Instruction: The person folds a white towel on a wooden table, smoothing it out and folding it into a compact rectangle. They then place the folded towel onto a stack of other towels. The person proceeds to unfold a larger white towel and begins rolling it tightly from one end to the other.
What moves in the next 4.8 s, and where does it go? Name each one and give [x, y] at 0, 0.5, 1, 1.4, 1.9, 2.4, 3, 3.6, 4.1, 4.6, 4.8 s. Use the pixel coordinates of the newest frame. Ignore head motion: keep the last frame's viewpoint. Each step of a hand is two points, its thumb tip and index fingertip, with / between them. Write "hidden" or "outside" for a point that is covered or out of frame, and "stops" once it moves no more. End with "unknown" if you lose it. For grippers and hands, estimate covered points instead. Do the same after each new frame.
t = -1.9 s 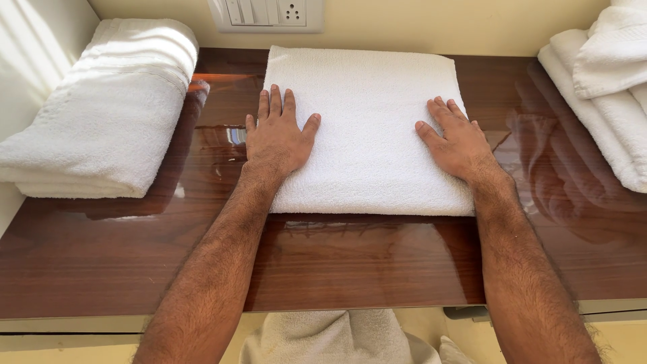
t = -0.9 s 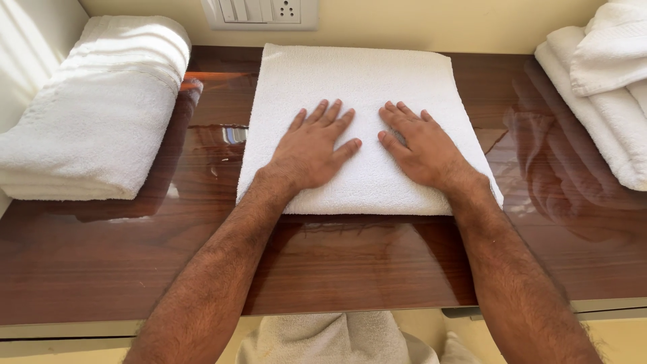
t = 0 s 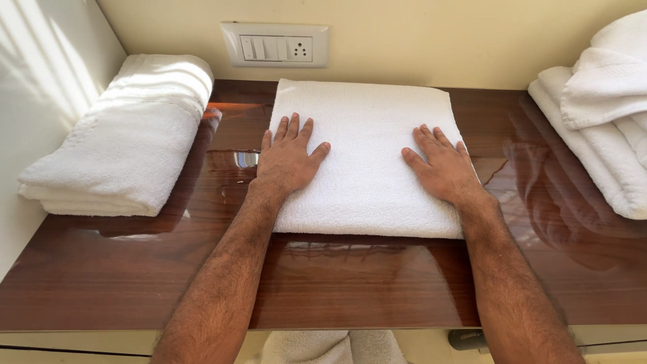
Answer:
white folded towel: [367, 154] [367, 154] [362, 180] [359, 215] [362, 207] stops
left hand: [325, 146]/[307, 122] [310, 144]/[290, 121] [309, 174]/[280, 143] [301, 211]/[263, 173] [368, 170]/[365, 141] [338, 145]/[325, 118] [312, 136]/[288, 110] [306, 133]/[275, 108] [294, 133]/[261, 113] [357, 146]/[351, 116] [359, 144]/[354, 119]
right hand: [407, 152]/[417, 132] [419, 152]/[428, 132] [422, 174]/[440, 150] [425, 210]/[460, 184] [378, 166]/[375, 140] [371, 150]/[381, 125] [396, 143]/[415, 120] [413, 138]/[435, 119] [435, 139]/[452, 126] [368, 143]/[367, 117] [367, 140]/[364, 117]

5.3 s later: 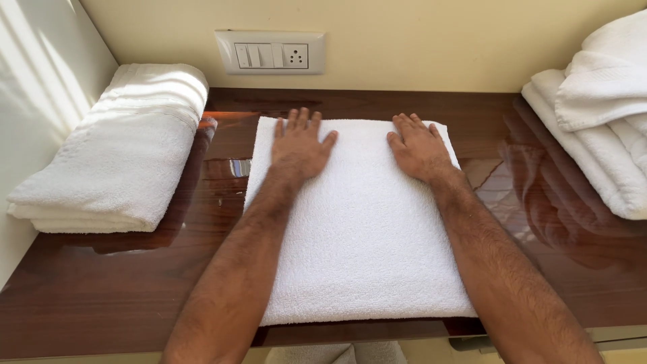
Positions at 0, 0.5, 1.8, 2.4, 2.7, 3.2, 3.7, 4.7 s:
white folded towel: [357, 212] [357, 212] [357, 212] [357, 212] [357, 212] [357, 212] [357, 212] [358, 231]
left hand: [337, 132]/[319, 112] [303, 126]/[280, 113] [272, 127]/[252, 113] [373, 220]/[361, 179] [326, 238]/[314, 196] [310, 248]/[298, 205] [277, 290]/[268, 240] [233, 280]/[227, 247]
right hand: [391, 134]/[397, 117] [400, 133]/[417, 117] [422, 141]/[438, 123] [386, 225]/[394, 183] [433, 242]/[449, 199] [449, 252]/[456, 220] [476, 280]/[472, 242] [542, 277]/[543, 266]

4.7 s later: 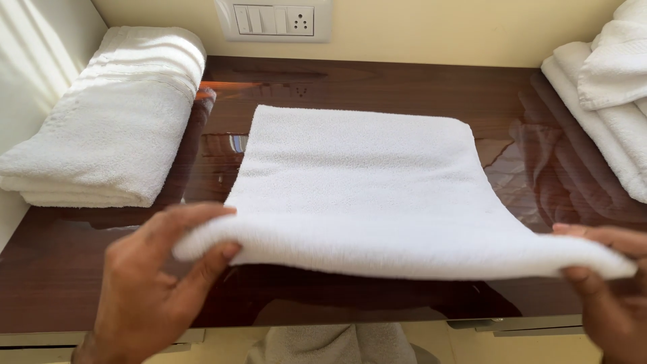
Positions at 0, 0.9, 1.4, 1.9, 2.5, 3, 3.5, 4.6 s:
white folded towel: [372, 202] [364, 130] stops
left hand: [238, 252]/[232, 218] [276, 78]/[261, 83] [270, 77]/[252, 81] [405, 98]/[386, 76] [392, 122]/[378, 88] [353, 104]/[328, 73] [313, 91]/[283, 69] [371, 121]/[357, 90]
right hand: [563, 254]/[563, 242] [451, 96]/[462, 100] [450, 106]/[463, 95] [455, 103]/[467, 94] [389, 103]/[387, 84] [397, 109]/[409, 85] [411, 108]/[434, 89] [383, 125]/[388, 96]

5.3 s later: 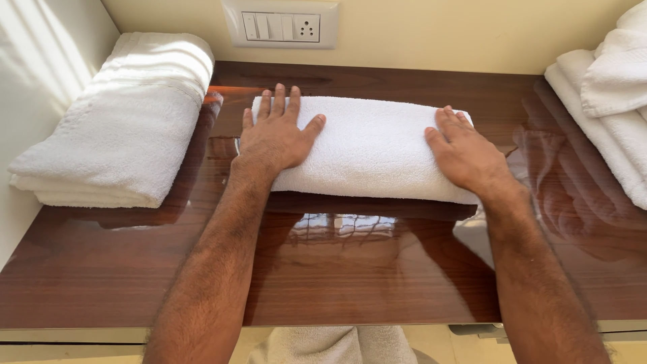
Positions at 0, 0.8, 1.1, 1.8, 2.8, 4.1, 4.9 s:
white folded towel: [366, 148] [366, 148] [366, 148] [366, 148] [368, 149] [365, 153] [391, 65]
left hand: [320, 118]/[294, 90] [270, 107]/[246, 105] [274, 95]/[257, 90] [365, 139]/[348, 110] [290, 114]/[247, 93] [280, 97]/[273, 90] [255, 89]/[273, 45]
right hand: [430, 132]/[441, 112] [452, 128]/[469, 117] [442, 120]/[452, 101] [403, 144]/[403, 123] [454, 129]/[480, 124] [463, 140]/[471, 140] [486, 99]/[517, 71]

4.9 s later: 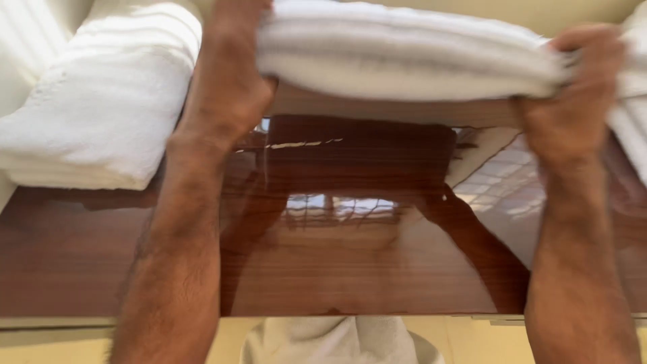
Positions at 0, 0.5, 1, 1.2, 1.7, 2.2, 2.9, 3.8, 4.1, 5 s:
white folded towel: [409, 53] [386, 130] stops
left hand: [263, 76]/[284, 30] [332, 156]/[321, 111] [337, 150]/[348, 124] [358, 139]/[342, 132] [377, 108]/[376, 78] [370, 114]/[342, 75] [344, 112]/[301, 71] [297, 106]/[268, 75] [396, 171]/[396, 121] [325, 129]/[300, 93]
right hand: [503, 92]/[538, 63] [480, 142]/[497, 115] [445, 165]/[449, 140] [441, 167]/[453, 148] [385, 105]/[387, 81] [388, 117]/[415, 85] [433, 117]/[475, 94] [475, 122]/[504, 94] [397, 162]/[404, 114] [449, 139]/[472, 111]

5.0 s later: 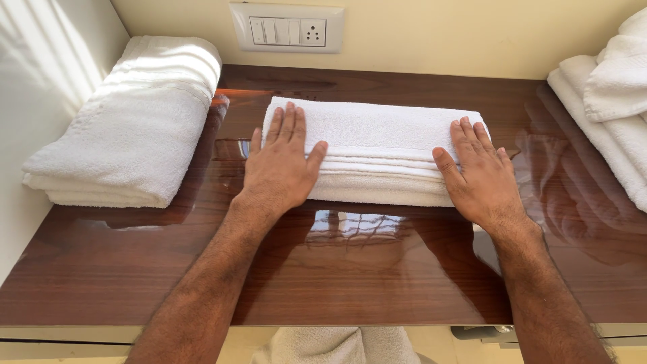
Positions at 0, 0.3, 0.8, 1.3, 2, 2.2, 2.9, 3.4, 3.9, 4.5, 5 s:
white folded towel: [376, 152] [376, 152] [371, 150] [371, 153] [355, 130] [320, 113] [118, 90] [79, 107] [109, 103] stops
left hand: [321, 144]/[297, 111] [303, 138]/[272, 108] [291, 137]/[246, 114] [295, 127]/[268, 124] [279, 105]/[260, 104] [262, 97]/[242, 103] [62, 160]/outside [6, 173]/outside [90, 102]/[65, 67] [133, 107]/[94, 86] [351, 102]/[348, 101]
right hand: [438, 152]/[460, 125] [443, 151]/[467, 125] [457, 144]/[470, 123] [462, 151]/[491, 129] [459, 143]/[457, 165] [384, 158]/[363, 181] [164, 26]/[192, 37] [147, 99]/[185, 55] [152, 82]/[187, 53] [179, 107]/[181, 75] [355, 119]/[354, 114]

